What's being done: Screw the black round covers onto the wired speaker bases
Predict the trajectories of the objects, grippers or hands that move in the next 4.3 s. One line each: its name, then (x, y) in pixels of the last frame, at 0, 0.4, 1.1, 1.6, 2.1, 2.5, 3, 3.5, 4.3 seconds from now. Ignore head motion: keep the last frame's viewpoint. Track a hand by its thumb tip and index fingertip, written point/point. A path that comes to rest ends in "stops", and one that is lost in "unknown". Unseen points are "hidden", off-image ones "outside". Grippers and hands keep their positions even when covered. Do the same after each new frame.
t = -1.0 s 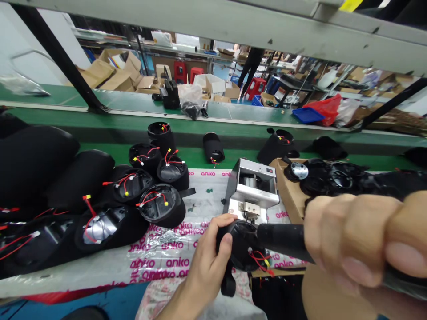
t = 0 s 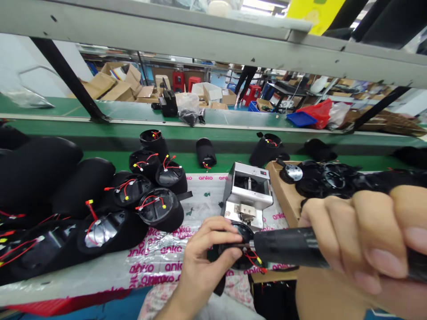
black electric screwdriver: (324, 249) (322, 242) (298, 236) (297, 239) (296, 236) (291, 236) (293, 231) (293, 206) (358, 223)
black wired speaker with cover: (234, 246) (237, 244) (236, 244) (235, 245) (236, 245) (235, 245) (236, 245) (237, 245) (221, 247)
left hand: (241, 251)/(239, 238) (237, 249)/(232, 222) (237, 250)/(231, 221) (238, 251)/(231, 221) (238, 252)/(232, 221) (239, 253)/(231, 221) (244, 263)/(231, 221) (247, 273)/(230, 221) (231, 264)/(210, 221)

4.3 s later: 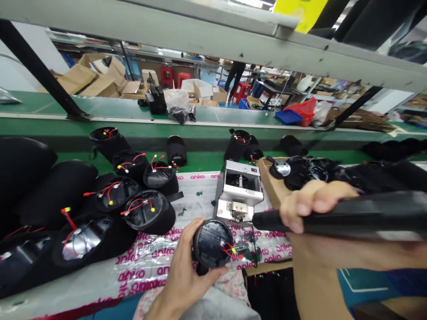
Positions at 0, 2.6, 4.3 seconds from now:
black electric screwdriver: (340, 218) (341, 219) (271, 286)
left hand: (223, 263)/(201, 221) (210, 281)/(208, 245) (212, 268)/(207, 264)
right hand: outside/(311, 210) outside/(322, 210) (266, 277)/(269, 285)

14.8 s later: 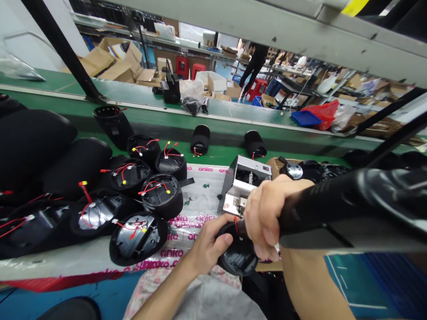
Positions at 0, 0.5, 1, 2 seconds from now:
black electric screwdriver: (337, 213) (351, 245) (361, 269) (375, 225)
black wired speaker with cover: (237, 249) (230, 269) (235, 280) (228, 242)
left hand: (235, 232)/(245, 228) (228, 274)/(236, 237) outside/(246, 267) (229, 216)/(243, 230)

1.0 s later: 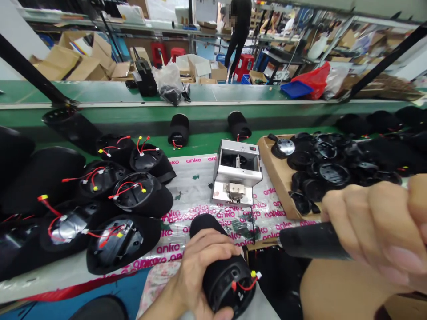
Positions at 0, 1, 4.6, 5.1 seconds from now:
black electric screwdriver: (347, 242) (353, 194) hidden (243, 240)
black wired speaker with cover: (222, 269) (214, 232) (212, 224) (211, 223)
left hand: outside/(232, 255) (212, 205)/(230, 217) (221, 243)/(197, 202) (222, 244)/(197, 201)

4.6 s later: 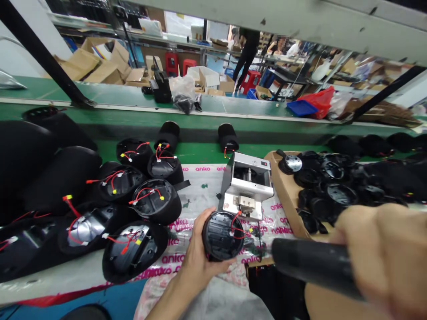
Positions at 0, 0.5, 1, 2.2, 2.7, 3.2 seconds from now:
black electric screwdriver: hidden (303, 266) hidden (349, 214) (343, 208) (301, 265)

